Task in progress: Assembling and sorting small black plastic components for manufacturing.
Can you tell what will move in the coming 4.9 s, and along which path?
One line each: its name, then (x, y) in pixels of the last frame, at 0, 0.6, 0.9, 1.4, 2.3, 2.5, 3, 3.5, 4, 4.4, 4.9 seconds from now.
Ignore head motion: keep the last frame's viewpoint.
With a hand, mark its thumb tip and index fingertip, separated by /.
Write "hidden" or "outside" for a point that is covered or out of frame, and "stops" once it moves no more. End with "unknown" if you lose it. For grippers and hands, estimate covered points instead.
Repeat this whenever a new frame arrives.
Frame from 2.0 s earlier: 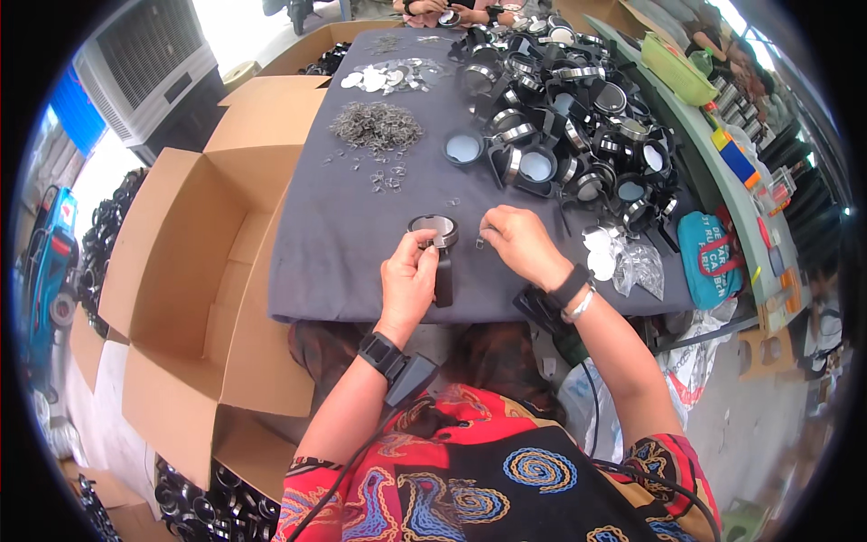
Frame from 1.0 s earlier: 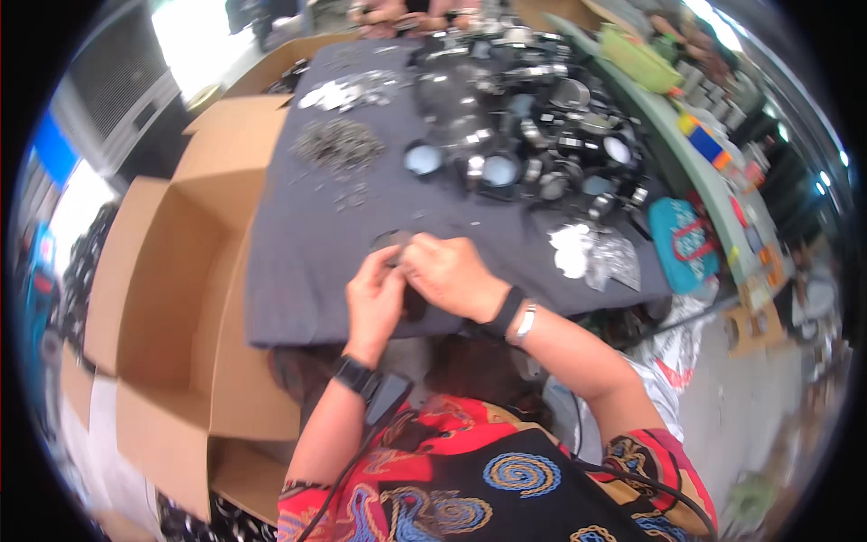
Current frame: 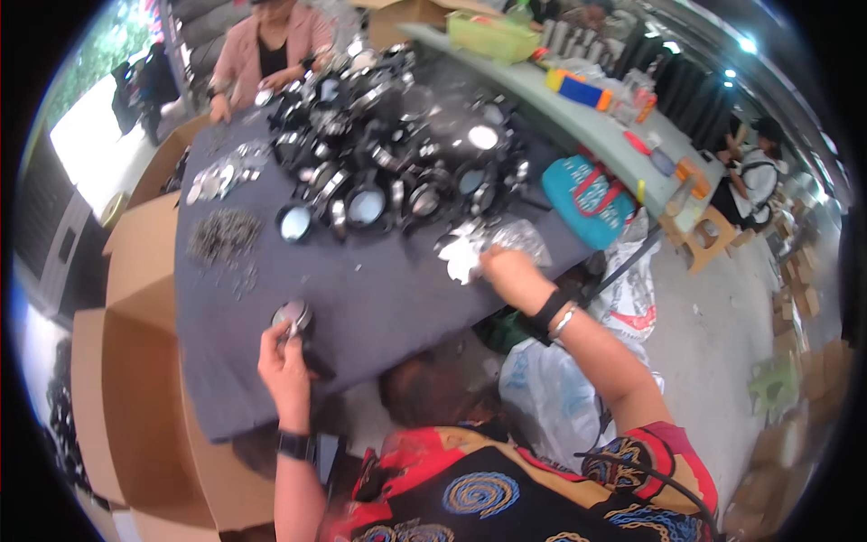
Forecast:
black handle with steel-banded ring: (294, 324) (289, 329) (283, 330) (297, 332) (292, 331) (290, 330) (291, 333) (294, 331) (297, 331) (298, 337) (294, 349)
black plastic cover strip: hidden hidden hidden hidden (316, 317) (314, 313) (314, 313) (311, 317) (325, 308) (339, 318) (299, 349)
left hand: (290, 340)/(288, 328) (287, 348)/(285, 333) (284, 348)/(280, 332) (301, 342)/(297, 332) (292, 342)/(290, 332) (292, 343)/(289, 332) (290, 343)/(289, 331) (292, 341)/(292, 331) (291, 344)/(283, 332) (292, 348)/(288, 346) (293, 351)/(292, 353)
right hand: (488, 273)/(485, 269) (478, 267)/(473, 259) (473, 269)/(471, 262) (363, 305)/(355, 301) (307, 330)/(302, 323) (301, 327)/(296, 318) (302, 332)/(294, 319) (298, 336)/(292, 319) (324, 322)/(319, 300) (340, 330)/(333, 317) (308, 353)/(298, 341)

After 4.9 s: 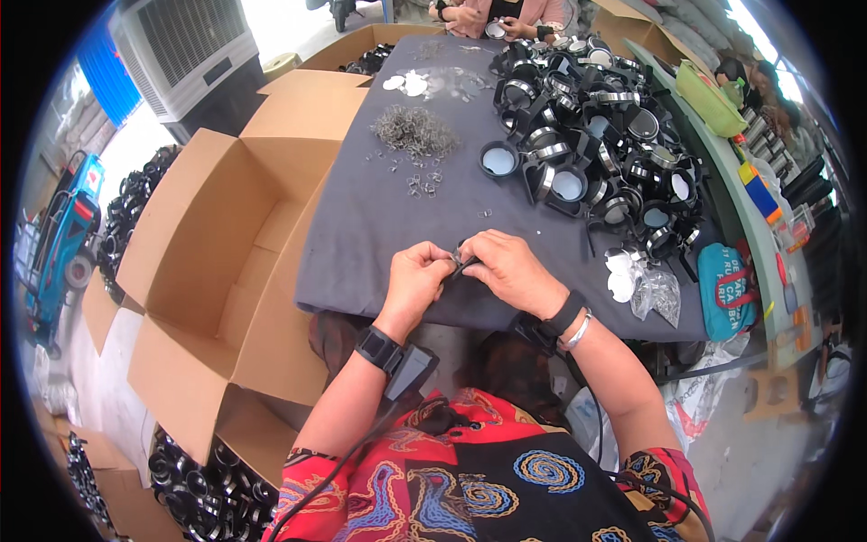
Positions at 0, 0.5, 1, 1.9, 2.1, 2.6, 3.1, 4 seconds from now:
black handle with steel-banded ring: (458, 262) (449, 261) (483, 247) hidden hidden hidden hidden hidden
black plastic cover strip: (466, 264) (452, 251) hidden hidden hidden hidden hidden hidden
black plastic cover strip: hidden hidden hidden (700, 231) (627, 244) (511, 274) (532, 264) (523, 278)
left hand: (453, 263)/(451, 264) (449, 265)/(443, 258) (458, 262)/(451, 253) (476, 277)/(479, 270) (465, 270)/(468, 263) (238, 312)/(242, 312) (270, 501)/(258, 489) (247, 479)/(234, 468)
right hand: (469, 273)/(471, 257) (459, 260)/(460, 250) (501, 269)/(501, 264) (695, 232)/(697, 233) (619, 244)/(623, 242) (507, 276)/(510, 276) (515, 266)/(520, 269) (514, 281)/(521, 280)

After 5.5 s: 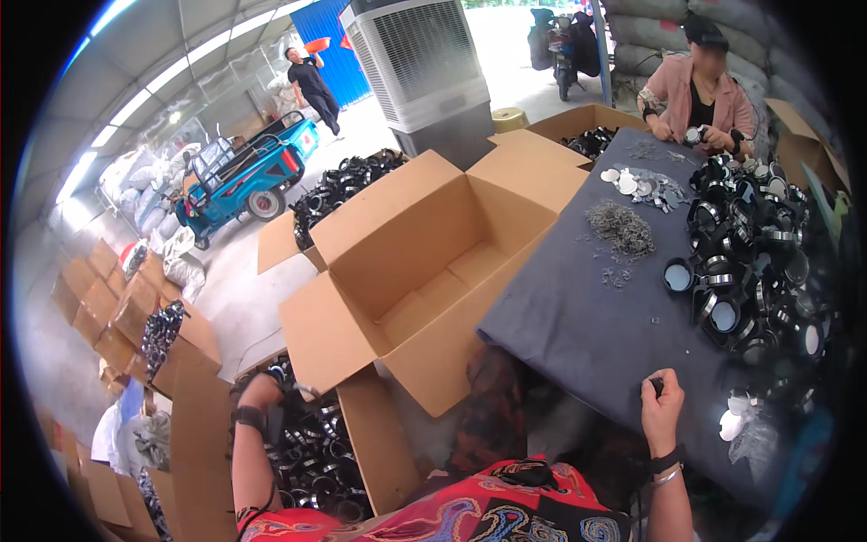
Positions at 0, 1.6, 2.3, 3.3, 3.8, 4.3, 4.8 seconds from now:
round shiny metal lid: hidden hidden (682, 389) (648, 328) (627, 328) stops
left hand: (291, 384)/(291, 382) (624, 368)/(630, 337) (622, 364)/(628, 331) (623, 364)/(621, 316) (625, 369)/(632, 332) (625, 368)/(633, 341) (623, 360)/(631, 341)
right hand: (650, 386)/(656, 388) (738, 403)/(742, 399) (691, 387)/(695, 385) (660, 351)/(665, 345) (634, 358)/(639, 352) (634, 363)/(636, 353) (651, 326)/(651, 322)

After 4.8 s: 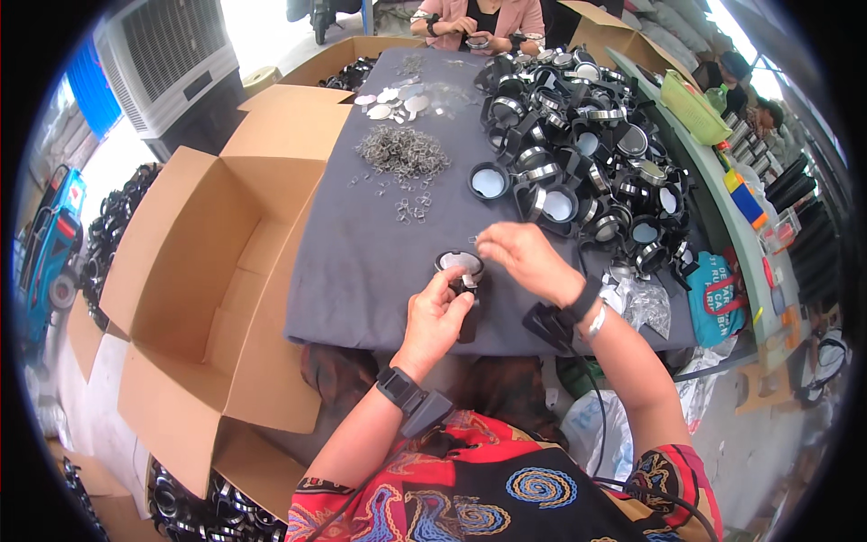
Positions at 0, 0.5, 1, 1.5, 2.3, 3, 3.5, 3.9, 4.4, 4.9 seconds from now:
small metal hinge pin: hidden hidden hidden hidden hidden hidden hidden (506, 296) (468, 281) (473, 284)
left hand: (466, 296)/(465, 272) (459, 289)/(464, 274) (456, 293)/(460, 278) (455, 280)/(459, 266) (447, 290)/(450, 272) stops
right hand: (483, 250)/(481, 245) (474, 238)/(474, 234) (506, 259)/(502, 253) (488, 286)/(493, 280) (461, 288)/(462, 284) (625, 316)/(624, 317) (620, 306)/(621, 301) (513, 292)/(516, 292) (476, 275)/(474, 277) (483, 280)/(481, 279)

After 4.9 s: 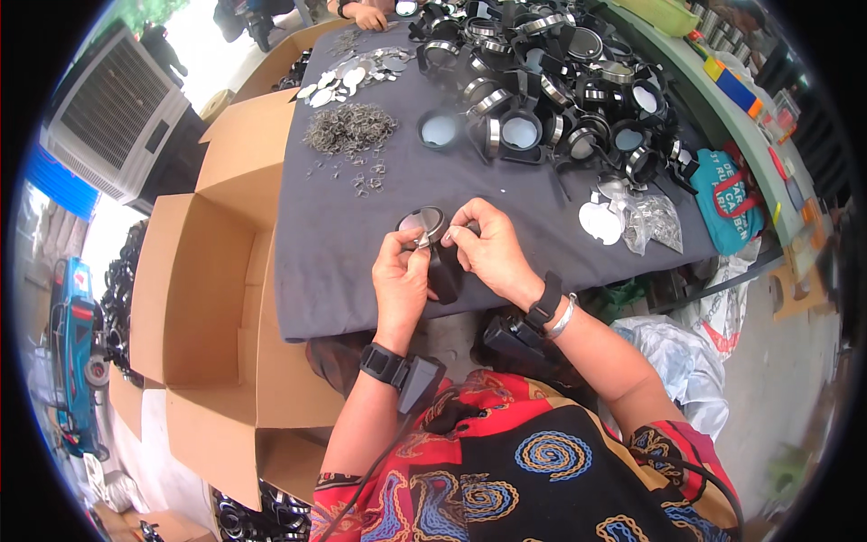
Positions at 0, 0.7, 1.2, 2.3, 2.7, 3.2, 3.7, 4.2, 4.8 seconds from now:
black handle with steel-banded ring: (425, 233) (425, 232) (425, 235) (437, 244) (426, 231) (433, 242) (433, 241) (425, 243) (403, 247)
round shiny metal lid: (423, 224) (420, 222) (422, 223) (432, 232) (427, 220) (434, 230) (435, 232) (425, 232) (475, 202)
black plastic cover strip: hidden hidden hidden (462, 225) (474, 213) (466, 231) (456, 253) (431, 252) (405, 236)
left hand: (423, 246)/(420, 235) (422, 246)/(423, 231) (426, 245)/(425, 233) (438, 248)/(438, 239) (420, 242)/(412, 230) (420, 251)/(416, 251) (420, 250)/(417, 249) (418, 255)/(416, 253) (407, 254)/(395, 252)
right hand: (452, 232)/(451, 231) (447, 242)/(443, 237) (444, 241)/(443, 239) (451, 251)/(458, 229) (467, 227)/(460, 208) (502, 238)/(481, 222) (464, 255)/(454, 247) (440, 257)/(433, 240) (408, 242)/(408, 228)

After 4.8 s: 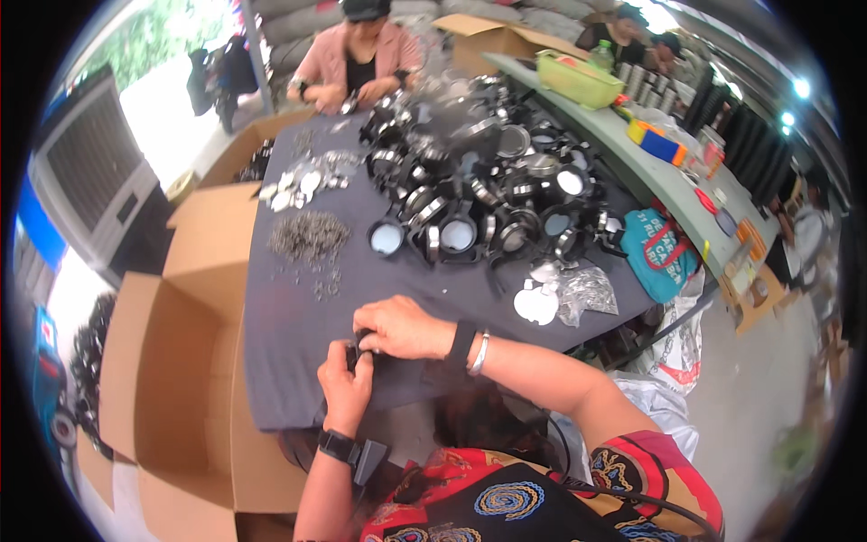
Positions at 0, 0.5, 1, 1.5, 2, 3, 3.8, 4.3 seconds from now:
black handle with steel-banded ring: (360, 347) (457, 293) hidden hidden hidden hidden hidden hidden
black handle with steel-banded ring: hidden hidden hidden hidden hidden (186, 454) (360, 335) (372, 332)
round shiny metal lid: (419, 305) (460, 277) hidden hidden hidden hidden hidden hidden
black plastic cover strip: hidden hidden hidden (425, 336) (428, 346) hidden (386, 362) hidden
left hand: (364, 352)/(354, 351) (417, 357)/(412, 341) (389, 358)/(390, 349) (206, 502)/(213, 504) outside (212, 464)/(210, 471) (379, 358)/(377, 338) (378, 356)/(373, 328)
right hand: (365, 343)/(364, 331) (470, 294)/(466, 289) (544, 156)/(546, 153) (418, 339)/(420, 335) (423, 344)/(426, 340) (410, 349)/(402, 345) (394, 374)/(398, 366) (362, 283)/(358, 277)

